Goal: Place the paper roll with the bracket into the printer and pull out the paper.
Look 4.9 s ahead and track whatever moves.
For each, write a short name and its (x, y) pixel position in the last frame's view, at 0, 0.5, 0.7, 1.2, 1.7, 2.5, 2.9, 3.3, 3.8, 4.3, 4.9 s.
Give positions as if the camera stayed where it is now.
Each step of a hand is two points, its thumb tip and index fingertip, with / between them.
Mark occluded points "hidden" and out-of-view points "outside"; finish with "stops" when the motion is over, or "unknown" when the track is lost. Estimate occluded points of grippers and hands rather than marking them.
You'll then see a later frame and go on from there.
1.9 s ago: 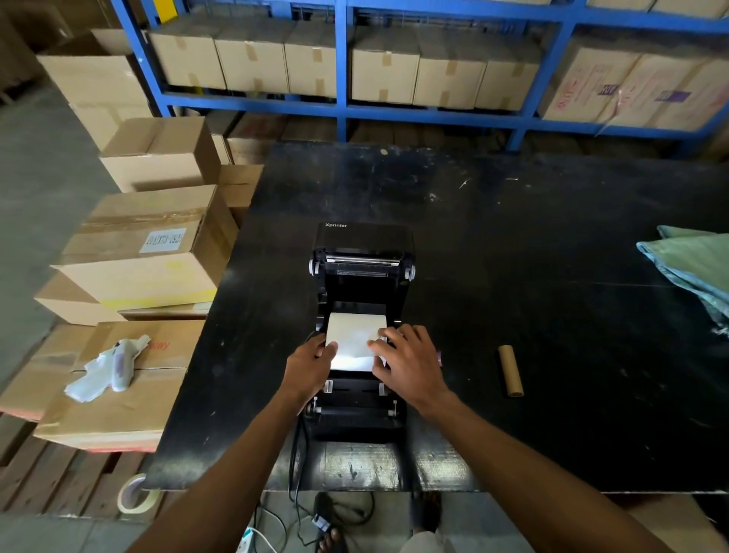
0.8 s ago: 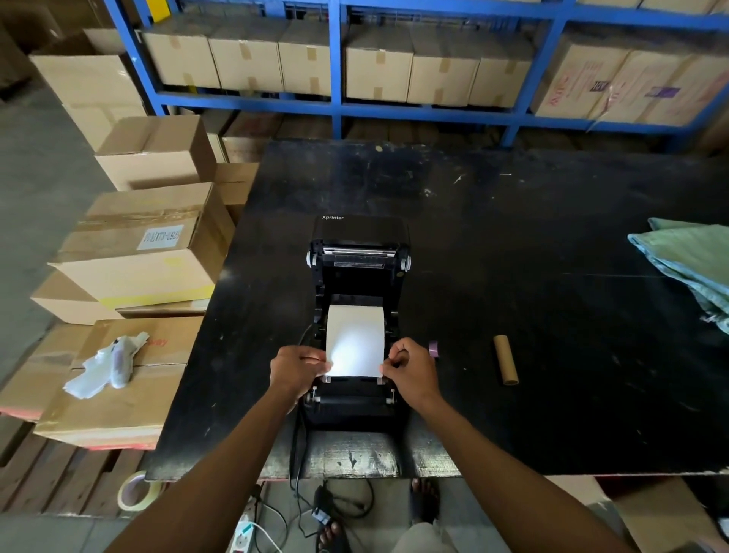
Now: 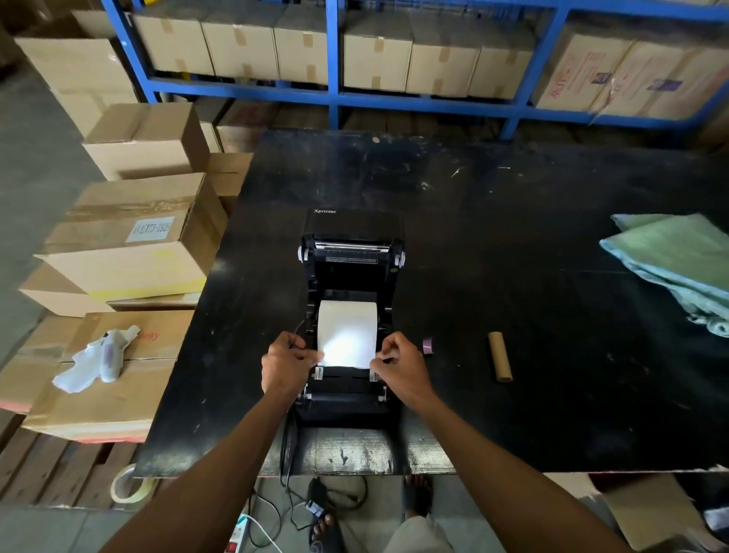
left hand: (321, 356)/(304, 352) (322, 360)/(304, 352) (321, 361)/(305, 350) (316, 362)/(305, 343) (317, 357)/(303, 337) (323, 358)/(308, 333) (324, 358)/(310, 333) (324, 357)/(308, 339) (313, 351)/(309, 334) (345, 373)/(344, 365) (343, 385)/(349, 378)
right hand: (372, 366)/(381, 357) (377, 360)/(385, 357) (378, 364)/(384, 359) (375, 364)/(383, 351) (378, 360)/(386, 353) (378, 365)/(386, 351) (383, 363)/(386, 347) (381, 364)/(384, 346) (379, 360)/(385, 340) (381, 358)/(383, 339) (376, 362)/(383, 346)

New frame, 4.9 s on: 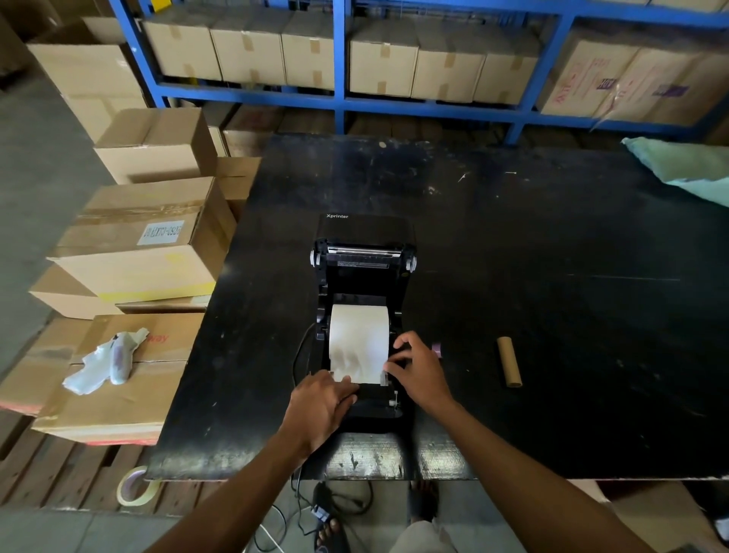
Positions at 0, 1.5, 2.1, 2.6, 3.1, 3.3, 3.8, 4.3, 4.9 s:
white label paper roll: (359, 340) (359, 341) (358, 341) (359, 345) (360, 348) (358, 349) (358, 354) stops
left hand: (355, 390)/(359, 383) (352, 394)/(355, 371) (352, 396)/(354, 377) (355, 415)/(350, 393) (338, 413)/(350, 400) (334, 418)/(347, 407) (327, 423)/(338, 421) (321, 427)/(334, 414) (326, 427)/(335, 422)
right hand: (387, 367)/(394, 351) (387, 368)/(392, 348) (373, 389)/(370, 377) (363, 416)/(369, 401) (368, 415)/(370, 417) (374, 418)/(364, 418) (370, 454)/(363, 418) (388, 439)/(371, 423) (395, 435)/(369, 407)

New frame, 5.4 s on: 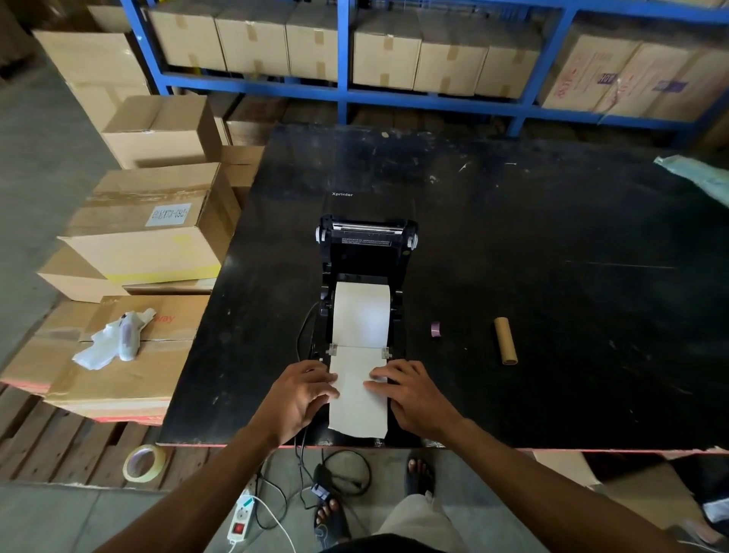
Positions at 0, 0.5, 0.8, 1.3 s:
left hand: (328, 402)/(336, 399) (329, 401)/(333, 400) (327, 404)/(333, 403) (323, 393)/(343, 373)

